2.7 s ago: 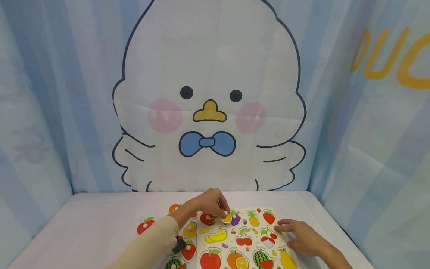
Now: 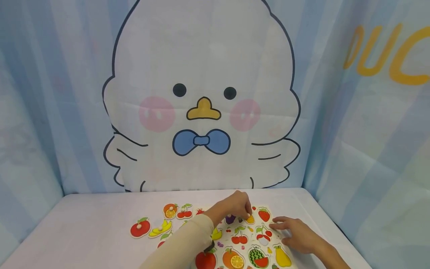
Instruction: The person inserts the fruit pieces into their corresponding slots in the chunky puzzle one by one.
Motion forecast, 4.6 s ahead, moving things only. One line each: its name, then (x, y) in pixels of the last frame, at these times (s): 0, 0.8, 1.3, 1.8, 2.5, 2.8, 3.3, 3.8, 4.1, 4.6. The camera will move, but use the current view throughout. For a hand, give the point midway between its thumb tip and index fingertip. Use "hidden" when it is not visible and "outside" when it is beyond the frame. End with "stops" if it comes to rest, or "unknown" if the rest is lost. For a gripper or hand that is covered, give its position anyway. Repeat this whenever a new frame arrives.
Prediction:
left hand: (251, 215) (251, 216) (249, 218) (236, 223) (206, 234) (195, 241) (187, 248) stops

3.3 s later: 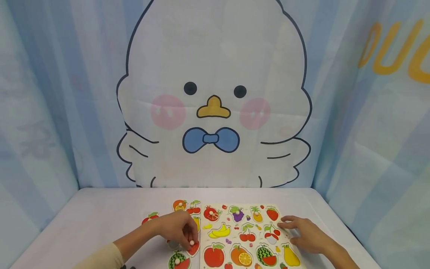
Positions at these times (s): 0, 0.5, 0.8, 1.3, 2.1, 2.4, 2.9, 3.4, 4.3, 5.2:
strawberry puzzle piece: (192, 246) (192, 246) (192, 246) (193, 244) (208, 236) (214, 233) (225, 228) (231, 225) (244, 220) (264, 214)
left hand: (196, 243) (196, 243) (196, 242) (196, 240) (210, 232) (216, 229) (227, 225) (233, 222) (247, 217) (266, 212)

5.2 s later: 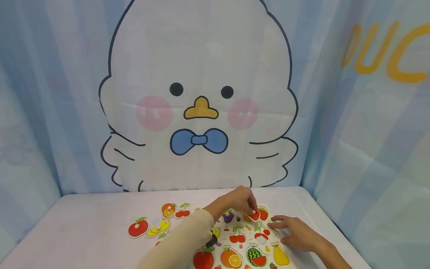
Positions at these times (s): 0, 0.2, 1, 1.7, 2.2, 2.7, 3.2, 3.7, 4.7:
strawberry puzzle piece: (254, 214) (258, 215) (262, 215) stops
left hand: (256, 213) (259, 212) (263, 212) (265, 212) (265, 212) (265, 212) (260, 212) (249, 214) (201, 213)

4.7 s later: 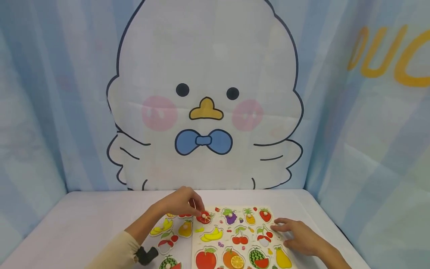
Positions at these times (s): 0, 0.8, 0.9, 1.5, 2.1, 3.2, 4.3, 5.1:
banana puzzle piece: (162, 227) (162, 227) (162, 227) (162, 227) (162, 228) (162, 228) (169, 228) (185, 227)
left hand: (205, 213) (178, 220) (175, 221) (169, 224) (166, 227) (165, 226) (173, 226) (189, 226)

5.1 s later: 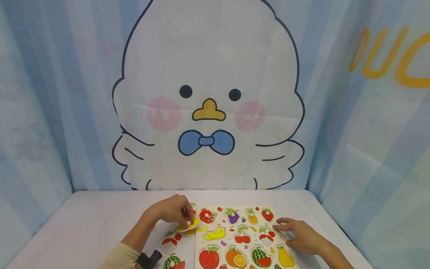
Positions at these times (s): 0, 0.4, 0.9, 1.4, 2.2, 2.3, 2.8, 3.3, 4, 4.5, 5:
banana puzzle piece: (188, 226) (196, 227) (202, 228) (210, 232) (215, 235) stops
left hand: (192, 224) (200, 225) (207, 226) (214, 229) (219, 233) (219, 233) (219, 234) (219, 233) (205, 219) (197, 212) (192, 208)

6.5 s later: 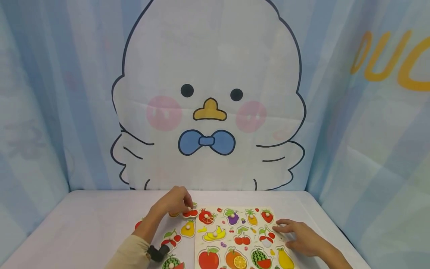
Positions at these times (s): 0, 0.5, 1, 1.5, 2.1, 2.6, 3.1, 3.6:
cherry puzzle piece: (190, 211) (197, 214) (207, 218) (220, 224) (231, 230) (237, 235) (241, 236) (243, 237)
left hand: (194, 209) (200, 212) (210, 217) (222, 222) (234, 228) (240, 232) (243, 233) (246, 234)

